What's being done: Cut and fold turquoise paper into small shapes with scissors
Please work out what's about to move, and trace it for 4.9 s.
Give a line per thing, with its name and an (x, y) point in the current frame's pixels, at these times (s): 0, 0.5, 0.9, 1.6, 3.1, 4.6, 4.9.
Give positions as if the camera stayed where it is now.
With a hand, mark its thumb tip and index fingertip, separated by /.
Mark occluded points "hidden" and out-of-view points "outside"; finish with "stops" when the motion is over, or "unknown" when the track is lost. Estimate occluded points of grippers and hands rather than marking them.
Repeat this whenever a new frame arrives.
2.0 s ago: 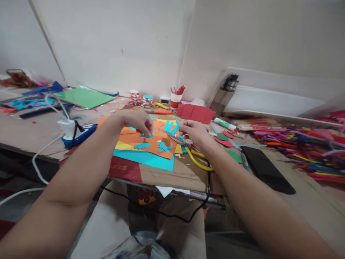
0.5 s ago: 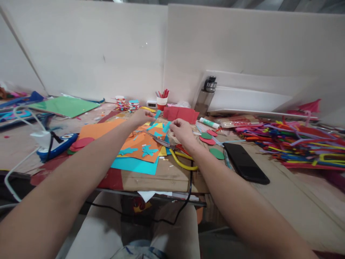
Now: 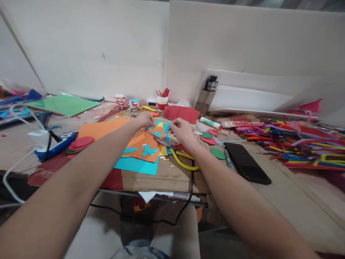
small turquoise paper strip: (157, 122) (157, 117) (158, 113) (151, 103) (164, 115) (170, 121) (170, 122)
small turquoise paper strip: (167, 127) (167, 127) (168, 127) (166, 133) (166, 139) stops
right hand: (170, 126)/(171, 126) (170, 126)/(172, 127) (172, 126)/(173, 126) (169, 132)/(169, 133) (169, 119)/(165, 121) (169, 119)/(173, 119) (170, 119)/(175, 120)

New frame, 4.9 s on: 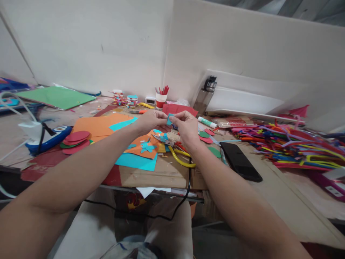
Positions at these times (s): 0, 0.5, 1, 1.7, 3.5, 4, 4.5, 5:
scissors with yellow and red handles: (174, 148) (174, 148) (174, 148) (174, 148) hidden (190, 138) (187, 139) (186, 141)
small turquoise paper strip: (170, 119) (169, 120) (173, 118) (170, 112) (156, 110) (159, 116) (160, 119) (159, 119)
left hand: (172, 123)/(171, 124) (170, 123)/(170, 124) (174, 117)/(172, 121) (173, 114)/(169, 114) (158, 113)/(154, 116) (161, 119)/(158, 120) (162, 122)/(159, 121) (161, 122)/(158, 121)
right hand: (170, 116)/(175, 118) (170, 116)/(175, 118) (173, 114)/(179, 111) (172, 115)/(179, 116) unknown

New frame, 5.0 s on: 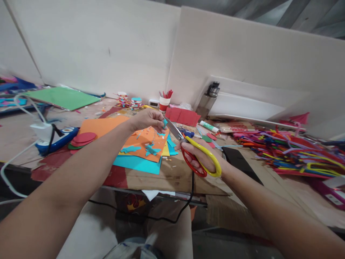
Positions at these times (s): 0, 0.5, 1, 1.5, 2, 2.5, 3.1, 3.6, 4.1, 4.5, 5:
scissors with yellow and red handles: (191, 147) (193, 161) (186, 164) stops
small turquoise paper strip: (164, 124) (159, 110) (166, 115) (171, 125) (176, 116) (173, 117) (172, 121) (169, 123) (172, 134) (173, 123) (175, 126)
small turquoise paper strip: (169, 139) (169, 139) (169, 139) (169, 139) (169, 139) (169, 139) (169, 139) (170, 139) (175, 131) (180, 124) (178, 125)
left hand: (167, 127)/(164, 125) (162, 113)/(157, 114) (167, 119)/(165, 118) (169, 128)/(170, 129) (174, 117)/(173, 116) (177, 119)/(174, 120) (176, 125)/(170, 127) (170, 128)/(168, 129) (172, 136)/(170, 135) (174, 126)/(171, 126) (177, 128)/(173, 128)
right hand: (182, 143)/(183, 153) (184, 156)/(186, 159) (183, 143)/(182, 144) (174, 123)/(173, 124) (180, 119)/(180, 120) (178, 121)/(178, 122) (179, 123)/(178, 124) (172, 147)/(172, 145) (179, 139)/(175, 138) (177, 126)/(180, 125) (177, 128)/(179, 123)

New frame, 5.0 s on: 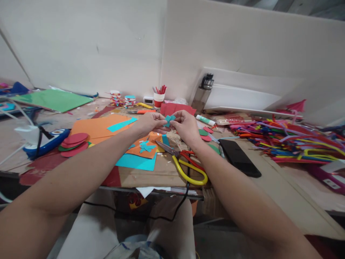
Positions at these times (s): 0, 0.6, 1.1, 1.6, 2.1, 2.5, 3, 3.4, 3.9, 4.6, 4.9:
small turquoise paper strip: (169, 120) (169, 120) (170, 119) (171, 116) (169, 115) (169, 115) (170, 117) (163, 121) (163, 129) (161, 108) (163, 109)
left hand: (170, 122)/(167, 122) (169, 122)/(167, 121) (172, 123)/(168, 122) (170, 121)/(166, 120) (170, 119)/(164, 120) (169, 116)/(166, 117) (172, 117)/(170, 117) (163, 125)/(165, 125) (162, 136)/(160, 139) (160, 108)/(160, 110) (164, 107)/(162, 110)
right hand: (171, 122)/(172, 118) (172, 122)/(174, 116) (171, 122)/(170, 115) (170, 119)/(167, 115) (170, 119)/(163, 110) (173, 111)/(171, 109) (174, 118)/(173, 116) (169, 124)/(167, 125) (168, 138)/(166, 139) (170, 112)/(169, 115) (164, 115)/(168, 111)

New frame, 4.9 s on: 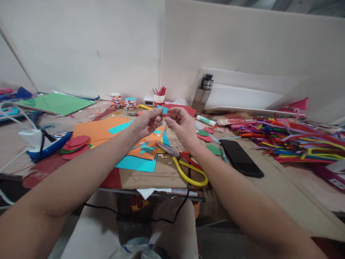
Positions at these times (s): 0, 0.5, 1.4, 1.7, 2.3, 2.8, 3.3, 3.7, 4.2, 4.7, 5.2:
small turquoise paper strip: (162, 110) (167, 114) (165, 133) (165, 132) (164, 132) (164, 132) (163, 113) (166, 115) (165, 117) (164, 113) (167, 118)
left hand: (163, 108)/(161, 112) (168, 116)/(166, 118) (164, 135)/(162, 138) (162, 136)/(161, 139) (161, 135)/(160, 139) (163, 136)/(161, 138) (166, 114)/(162, 116) (168, 115)/(165, 117) (169, 118)/(165, 118) (171, 117)/(168, 117) (169, 118)/(162, 122)
right hand: (164, 116)/(167, 113) (168, 118)/(168, 118) (169, 132)/(166, 134) (169, 133)/(165, 134) (170, 132)/(166, 131) (170, 132)/(164, 131) (165, 122)/(166, 110) (167, 119)/(168, 114) (167, 120)/(168, 116) (172, 115)/(172, 117) (172, 117)/(170, 118)

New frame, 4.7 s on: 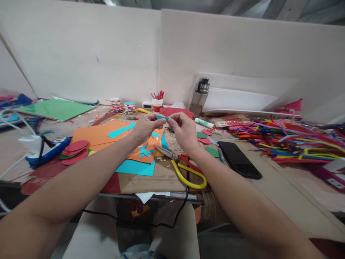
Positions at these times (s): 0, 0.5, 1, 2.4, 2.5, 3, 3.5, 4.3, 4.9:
scissors with yellow and red handles: (180, 163) (180, 163) (180, 163) (180, 163) (180, 163) (180, 163) (178, 162) (168, 124) (167, 130)
small turquoise paper strip: (162, 117) (164, 122) (167, 120) (166, 116) (166, 115) (159, 113) (148, 110) (145, 109) (149, 108)
left hand: (168, 121)/(165, 120) (166, 122)/(160, 126) (168, 119)/(165, 120) (168, 117)/(166, 118) (168, 116)/(165, 118) (160, 113)/(157, 115) (149, 109)/(145, 111) (146, 108)/(143, 111) (149, 108)/(146, 110)
right hand: (169, 119)/(170, 121) (170, 121)/(167, 122) (171, 119)/(171, 122) (172, 117)/(173, 120) (172, 117)/(173, 120) (170, 122)/(172, 125) (185, 166)/(178, 156) (160, 124)/(162, 122) (156, 130)/(168, 135)

